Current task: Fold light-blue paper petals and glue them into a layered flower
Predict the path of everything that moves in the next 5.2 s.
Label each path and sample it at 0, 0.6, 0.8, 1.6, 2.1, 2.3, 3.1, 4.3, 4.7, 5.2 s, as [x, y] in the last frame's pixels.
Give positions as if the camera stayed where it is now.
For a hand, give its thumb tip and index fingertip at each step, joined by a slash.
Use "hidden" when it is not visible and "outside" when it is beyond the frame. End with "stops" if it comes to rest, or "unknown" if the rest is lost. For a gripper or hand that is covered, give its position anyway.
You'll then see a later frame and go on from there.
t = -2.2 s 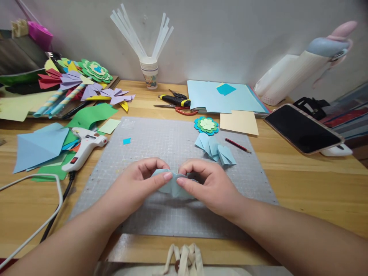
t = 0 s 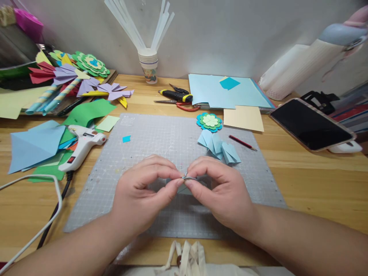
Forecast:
light-blue heart-shaped paper petal: [184, 180] [174, 167] [172, 167] [185, 159] [185, 160] [185, 161] [185, 159] [186, 160] [170, 174] [169, 189]
left hand: [179, 179]/[184, 182] [164, 175]/[174, 174] [164, 181]/[177, 180] [175, 167]/[163, 173] [178, 168]/[174, 173] [177, 169]/[171, 180] [178, 170]/[170, 178] [169, 175]/[176, 174] [169, 166]/[164, 166] [180, 179]/[173, 181]
right hand: [186, 181]/[190, 186] [198, 170]/[203, 172] [193, 168]/[190, 200] [185, 172]/[179, 187] [184, 174]/[182, 191] [184, 173]/[182, 189] [176, 180]/[177, 181] [184, 170]/[185, 183] [202, 173]/[210, 195] [183, 182]/[189, 190]

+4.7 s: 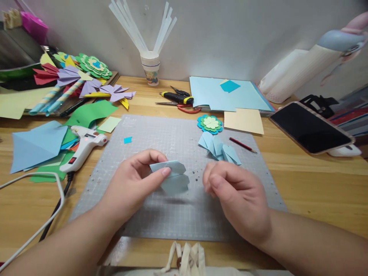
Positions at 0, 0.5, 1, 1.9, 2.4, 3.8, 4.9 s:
light-blue heart-shaped paper petal: [172, 176] [171, 190] [164, 220] [166, 179] [180, 174] [176, 177] [176, 178]
left hand: [171, 168]/[166, 168] [181, 181]/[175, 183] [179, 205]/[175, 208] [167, 158]/[161, 164] [171, 166]/[164, 159] [181, 178]/[180, 178] [165, 180]/[179, 186]
right hand: [204, 174]/[212, 197] [184, 183]/[190, 192] [186, 208]/[202, 218] [180, 184]/[187, 185] [192, 170]/[195, 176] [185, 177]/[182, 178] [188, 168]/[189, 187]

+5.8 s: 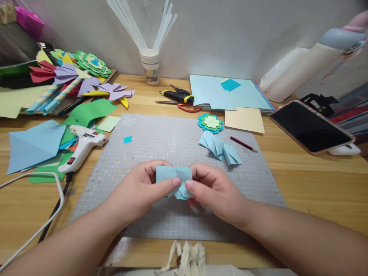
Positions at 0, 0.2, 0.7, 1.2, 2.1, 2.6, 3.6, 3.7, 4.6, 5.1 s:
light-blue heart-shaped paper petal: [175, 180] [175, 180] [176, 181] [178, 183] [171, 176] [170, 178] [175, 182] [175, 183] [184, 164] [177, 168]
left hand: [184, 180]/[176, 186] [184, 182]/[177, 187] [186, 180]/[181, 189] [186, 185]/[179, 192] [179, 173]/[170, 181] [183, 184]/[165, 193] [184, 188]/[179, 193] [184, 189]/[180, 194] [165, 162]/[168, 147] [176, 161]/[168, 165]
right hand: [183, 182]/[191, 189] [186, 173]/[193, 182] [185, 174]/[195, 183] [187, 174]/[197, 188] [182, 181]/[195, 193] [182, 185]/[195, 198] [182, 191]/[197, 199] [184, 186]/[198, 201] [192, 166]/[197, 181] [195, 161]/[195, 162]

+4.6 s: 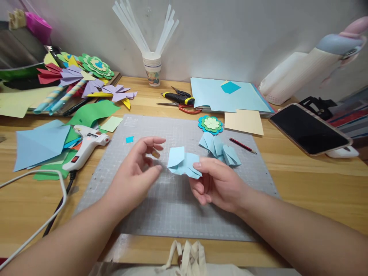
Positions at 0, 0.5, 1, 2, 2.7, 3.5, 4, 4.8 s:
light-blue heart-shaped paper petal: [184, 163] [177, 167] [196, 150] [187, 153] [195, 159] [245, 122] [228, 135] [197, 172]
light-blue heart-shaped paper petal: [206, 141] [206, 141] [206, 141] [206, 141] [206, 141] [209, 140] [189, 139] [174, 173]
left hand: [166, 161]/[169, 147] [176, 160]/[169, 165] [192, 137]/[185, 147] [182, 142]/[177, 154] [192, 152]/[187, 160] [208, 135]/[199, 139] [191, 140]/[183, 146] [183, 163]/[179, 158]
right hand: [191, 166]/[196, 180] [195, 161]/[195, 162] [205, 143]/[207, 156] [195, 144]/[197, 153] [195, 160]/[197, 153] [261, 116]/[256, 121] [240, 127]/[237, 133] [196, 160]/[202, 167]

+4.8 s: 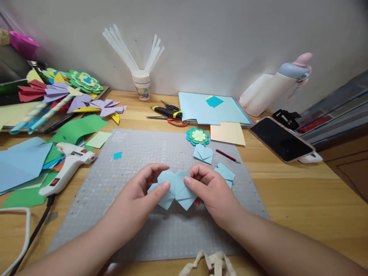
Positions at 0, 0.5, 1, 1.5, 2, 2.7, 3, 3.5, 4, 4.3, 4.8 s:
light-blue heart-shaped paper petal: [185, 189] [183, 193] [184, 194] [184, 195] [184, 193] [183, 195] [183, 194] [182, 195] stops
light-blue heart-shaped paper petal: [164, 190] [165, 197] [165, 197] [164, 197] [164, 197] [164, 199] [164, 198] [163, 199] stops
left hand: [171, 181]/[168, 176] [174, 185]/[171, 195] [174, 184]/[174, 198] [175, 190]/[173, 193] [175, 191]/[173, 192] [175, 187]/[175, 199] [174, 186]/[176, 197] [177, 191]/[175, 195] [177, 193]/[176, 196] [177, 195]/[177, 196] [177, 192]/[176, 195]
right hand: [184, 177]/[189, 183] [183, 182]/[188, 186] [183, 184]/[189, 187] [182, 184]/[189, 189] [183, 183]/[189, 188] [182, 184]/[189, 189] [183, 185]/[190, 190] [181, 187]/[188, 191] stops

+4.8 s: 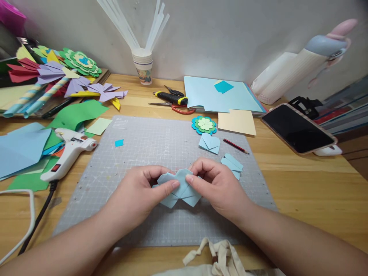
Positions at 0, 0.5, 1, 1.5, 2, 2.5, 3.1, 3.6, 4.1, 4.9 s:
light-blue heart-shaped paper petal: [187, 187] [179, 162] [171, 153] [171, 153] [167, 152] [170, 152] [171, 153] [171, 154] [172, 155] [163, 179]
light-blue heart-shaped paper petal: [167, 190] [157, 169] [149, 165] [153, 171] [152, 170] [155, 174] [155, 175] [155, 175] [156, 177] [171, 216]
light-blue heart-shaped paper petal: [209, 143] [208, 142] [199, 142] [188, 169] [182, 165] [184, 164] [184, 165] [184, 166] [185, 167] [188, 181]
left hand: [182, 181]/[180, 184] [165, 159]/[165, 166] [158, 152]/[157, 159] [158, 157]/[149, 154] [161, 156]/[151, 153] [162, 159]/[155, 159] [163, 160]/[156, 160] [164, 160]/[156, 161] [164, 162]/[156, 163] [183, 191]/[178, 185]
right hand: [185, 177]/[192, 182] [211, 139]/[212, 128] [200, 141]/[203, 147] [189, 158]/[192, 171] [186, 158]/[189, 172] [188, 157]/[192, 166] [188, 156]/[192, 165] [187, 158]/[191, 161] [182, 160]/[182, 164] [175, 179]/[185, 183]

